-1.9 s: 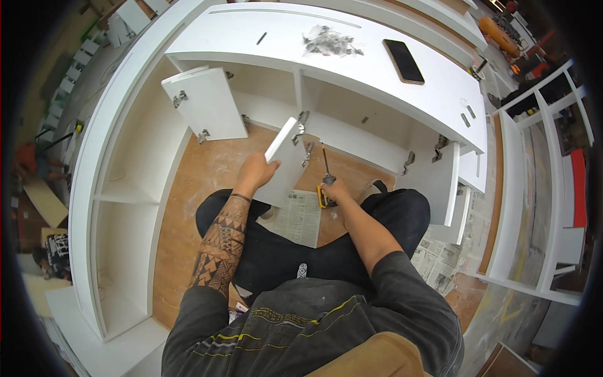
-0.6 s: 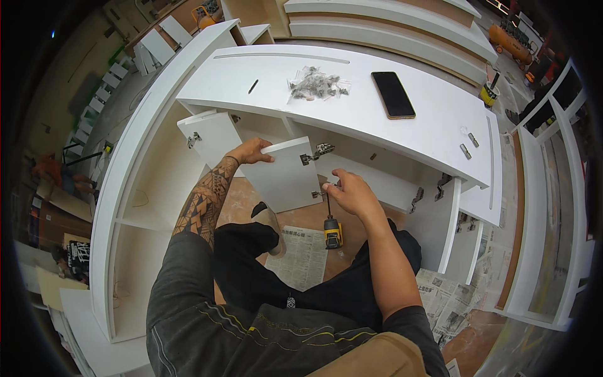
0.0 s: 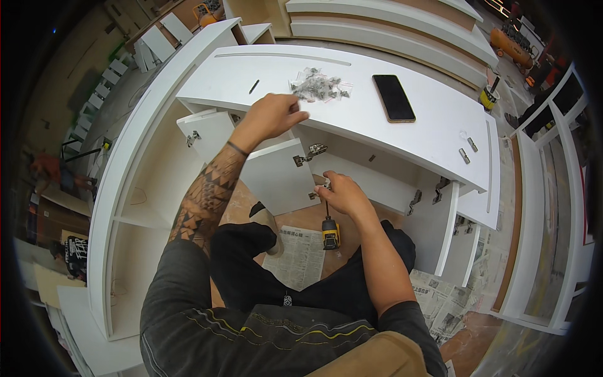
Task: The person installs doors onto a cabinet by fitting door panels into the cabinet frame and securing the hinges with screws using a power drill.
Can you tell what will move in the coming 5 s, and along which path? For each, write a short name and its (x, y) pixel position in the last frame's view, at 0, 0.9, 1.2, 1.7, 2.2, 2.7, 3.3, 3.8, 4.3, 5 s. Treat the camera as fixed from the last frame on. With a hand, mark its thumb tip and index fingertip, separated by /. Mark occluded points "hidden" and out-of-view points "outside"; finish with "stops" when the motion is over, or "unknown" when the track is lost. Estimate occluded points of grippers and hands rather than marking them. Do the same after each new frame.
small clear plastic screw bag: (300, 98) (316, 159) (313, 167) (358, 103) (374, 108) (378, 99) (381, 96) (371, 79) (304, 176) (300, 167)
left hand: (306, 118)/(291, 114) (325, 151)/(324, 152) (315, 176)/(313, 176) (312, 233)/(312, 231) (310, 219)/(311, 216) (309, 213)/(313, 212) (306, 212)/(309, 212) (297, 224)/(292, 221) (291, 174)/(295, 173) (292, 168)/(296, 171)
right hand: (316, 188)/(327, 176) (327, 153)/(323, 147) (319, 162)/(317, 159) (357, 104)/(361, 101) (372, 99)/(373, 98) (379, 93)/(380, 92) (377, 85)/(378, 86) (371, 76)/(372, 80) (310, 172)/(306, 169) (303, 160)/(304, 164)

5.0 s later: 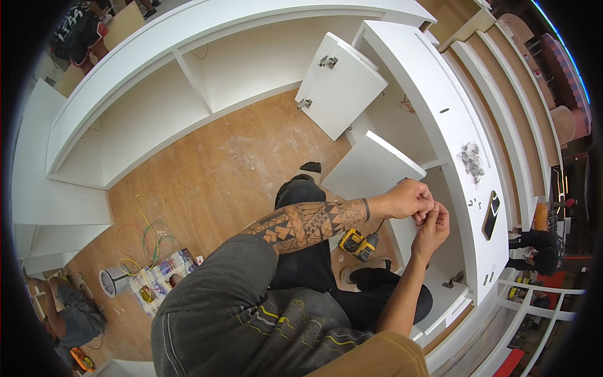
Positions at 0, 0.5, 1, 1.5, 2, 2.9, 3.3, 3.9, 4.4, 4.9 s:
small clear plastic screw bag: (432, 207) (470, 206) (479, 200) stops
left hand: (431, 205)/(428, 208) (379, 213)/(378, 208) (385, 225)/(384, 224) (386, 226)/(387, 226) (386, 227)/(387, 226) (391, 228)/(388, 226) (386, 228)/(386, 226) (388, 229)/(387, 226) (386, 227)/(385, 225) (384, 229)/(380, 222)
right hand: (437, 204)/(431, 204) (472, 207)/(467, 212) (482, 195)/(480, 198) (485, 197)/(483, 196) (485, 191)/(486, 196) (484, 199)/(485, 199) (485, 199)/(482, 200) (486, 200)/(484, 200) (482, 198)/(484, 202) (481, 196)/(481, 199)

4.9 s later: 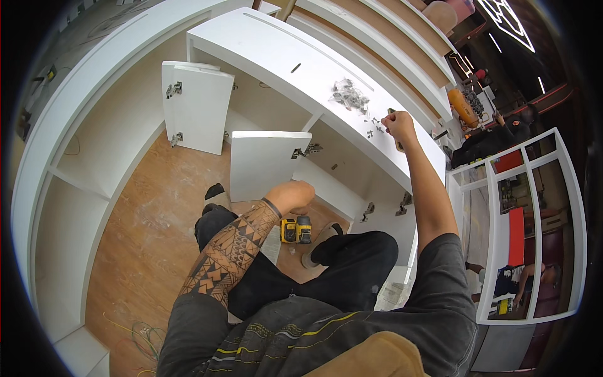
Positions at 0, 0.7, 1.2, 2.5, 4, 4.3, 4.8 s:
small clear plastic screw bag: (382, 124) (347, 170) (360, 195) hidden hidden hidden hidden
left hand: (305, 207)/(299, 203) (352, 170)/(351, 165) (307, 157)/(308, 155) (259, 240)/(258, 236) (285, 172)/(283, 173) (284, 177)/(280, 177) (276, 185)/(273, 187)
right hand: (383, 121)/(385, 124) (348, 166)/(348, 164) (366, 190)/(362, 186) (330, 216)/(332, 210) (308, 201)/(311, 199) (310, 197)/(310, 189) (345, 202)/(343, 192)

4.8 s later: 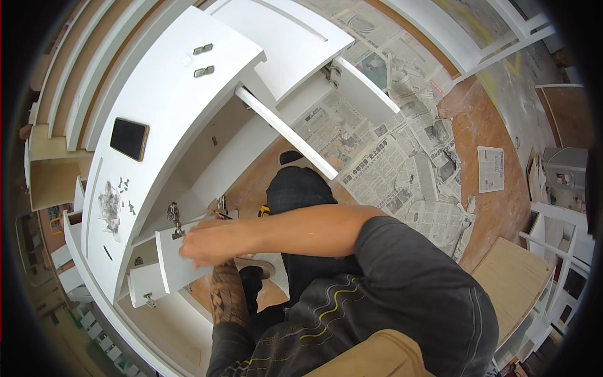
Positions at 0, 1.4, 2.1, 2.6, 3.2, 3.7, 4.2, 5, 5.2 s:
white cabinet door with hinges: (179, 263) (179, 263) (179, 263) (179, 263) (176, 255) (180, 245) (200, 262) (189, 254) (184, 252)
yellow and black cordless drill: (263, 212) (243, 224) (251, 243) (227, 295) (221, 275) (227, 269) (232, 271) (245, 294) (241, 294)
left hand: (224, 222)/(226, 222) (253, 222)/(254, 225) (246, 235)/(238, 240) (206, 284)/(212, 286) (166, 266)/(152, 267) (174, 259)/(160, 253) (190, 264)/(177, 259) (170, 260)/(163, 261) (167, 260)/(161, 262)
right hand: (202, 265)/(195, 257) (346, 145)/(342, 147) (306, 247)/(299, 234) (246, 294)/(215, 273) (228, 281)/(208, 255) (229, 279)/(212, 255) (239, 277)/(228, 260) (256, 295)/(236, 282) (250, 296)/(234, 280)

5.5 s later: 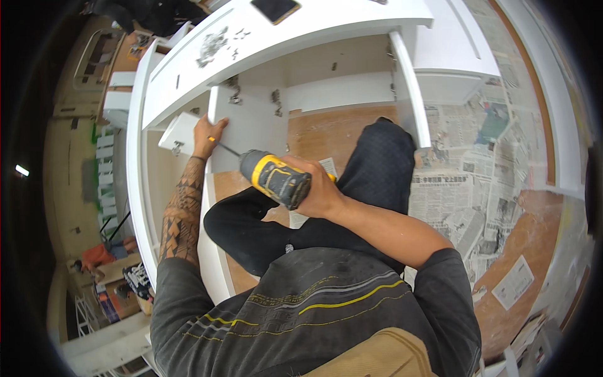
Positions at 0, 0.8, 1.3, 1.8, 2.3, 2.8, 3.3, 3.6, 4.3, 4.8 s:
white cabinet door with hinges: (245, 124) (246, 124) (247, 123) (246, 127) (249, 129) (248, 132) (243, 138) (241, 139) stops
yellow and black cordless drill: (279, 178) (278, 179) (281, 178) (299, 162) (313, 132) (309, 98) (302, 97) (304, 100) (302, 104) (301, 105)
left hand: (225, 119)/(216, 118) (229, 117)/(221, 118) (226, 108)/(215, 107) (227, 98)/(217, 96) (228, 97)/(222, 99) (228, 95)/(222, 101) (225, 98)/(218, 107) stops
right hand: (279, 194)/(278, 170) (280, 193)/(276, 169) (285, 194)/(279, 166) (291, 183)/(295, 166) (300, 122)/(299, 118) (297, 86)/(296, 86) (290, 81)/(291, 83) stops

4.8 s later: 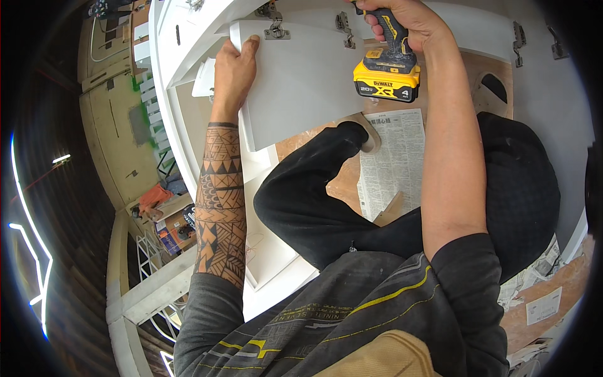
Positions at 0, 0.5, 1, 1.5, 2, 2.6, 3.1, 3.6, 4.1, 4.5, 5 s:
yellow and black cordless drill: (389, 45) (388, 45) (389, 44) (387, 44) (386, 45) (387, 41) (385, 40) (382, 38) (381, 35) (378, 31) (396, 61)
left hand: (256, 37)/(247, 46) (256, 37)/(246, 47) (257, 37)/(248, 49) (256, 37)/(246, 47) (255, 37)/(247, 51) (256, 37)/(248, 50) (257, 38)/(249, 48) (256, 38)/(249, 51) (256, 38)/(249, 48) (260, 34)/(251, 41) (249, 32)/(224, 31)
right hand: (361, 3)/(362, 4) (357, 4)/(358, 4) (358, 2)/(358, 3) (356, 1)/(357, 1) (356, 2)/(356, 3) outside/(353, 3) (350, 0)/(351, 6) (347, 3)/(349, 7) (346, 7)/(345, 10) (353, 11)/(347, 13) (376, 37)/(377, 40)

